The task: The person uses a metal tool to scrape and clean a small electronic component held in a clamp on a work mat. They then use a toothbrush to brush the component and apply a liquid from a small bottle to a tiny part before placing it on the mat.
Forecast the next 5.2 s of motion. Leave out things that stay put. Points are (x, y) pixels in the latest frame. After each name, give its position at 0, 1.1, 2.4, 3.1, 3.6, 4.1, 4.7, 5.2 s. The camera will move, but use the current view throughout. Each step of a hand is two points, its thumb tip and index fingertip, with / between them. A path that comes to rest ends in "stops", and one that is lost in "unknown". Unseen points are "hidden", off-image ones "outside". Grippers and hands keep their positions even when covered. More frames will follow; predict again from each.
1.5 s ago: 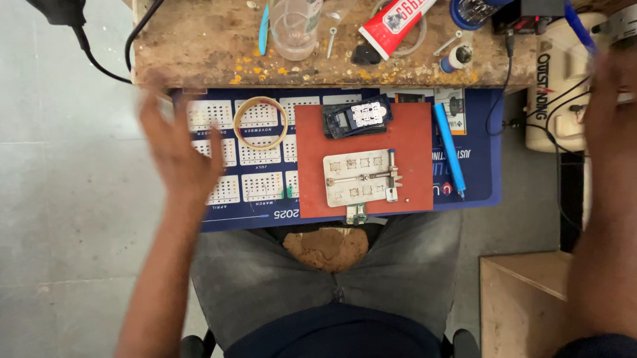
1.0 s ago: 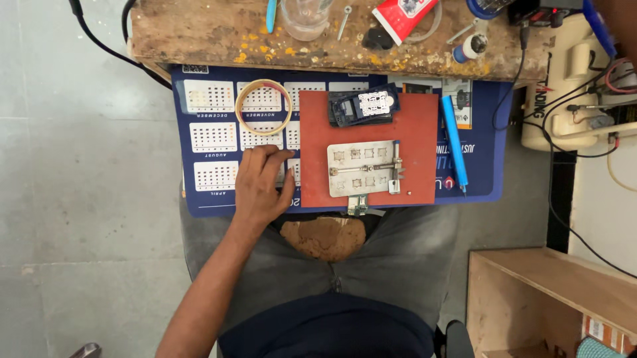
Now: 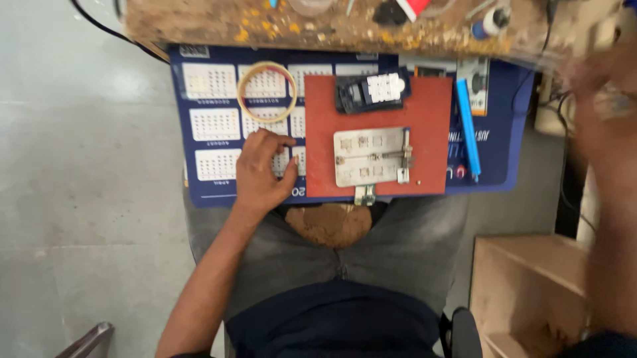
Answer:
metal tweezers: (545, 61) (385, 226) (393, 225) (335, 205) (311, 147) (312, 160) (309, 161) (306, 163)
soldering iron with dark blue handle: hidden hidden hidden hidden hidden (552, 274) (396, 265) (392, 263)
left hand: (293, 160)/(290, 145) (321, 160)/(312, 131) (321, 162)/(313, 133) (349, 211)/(352, 204) (307, 158)/(306, 157) (312, 165)/(309, 160) (310, 171)/(306, 168) (308, 172)/(304, 170)
right hand: (533, 79)/(542, 82) (393, 235)/(398, 236) (399, 236)/(405, 239) (360, 221)/(368, 213) outside/(625, 39) (594, 274)/(572, 257) (388, 264)/(401, 266) (381, 262)/(395, 260)

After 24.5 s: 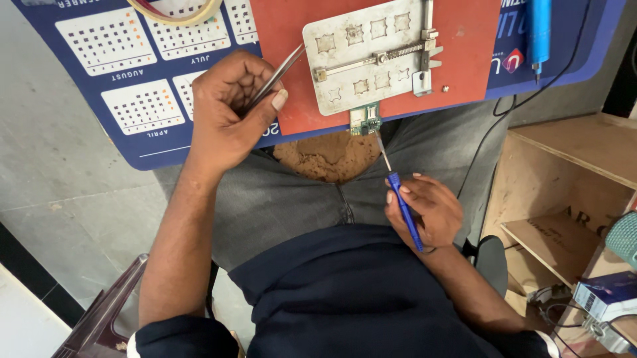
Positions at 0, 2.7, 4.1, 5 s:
metal tweezers: (275, 76) (253, 70) (232, 65) (226, 65)
left hand: (280, 92)/(273, 88) (264, 86)/(259, 83) (233, 81)/(219, 65) (226, 80)/(211, 61)

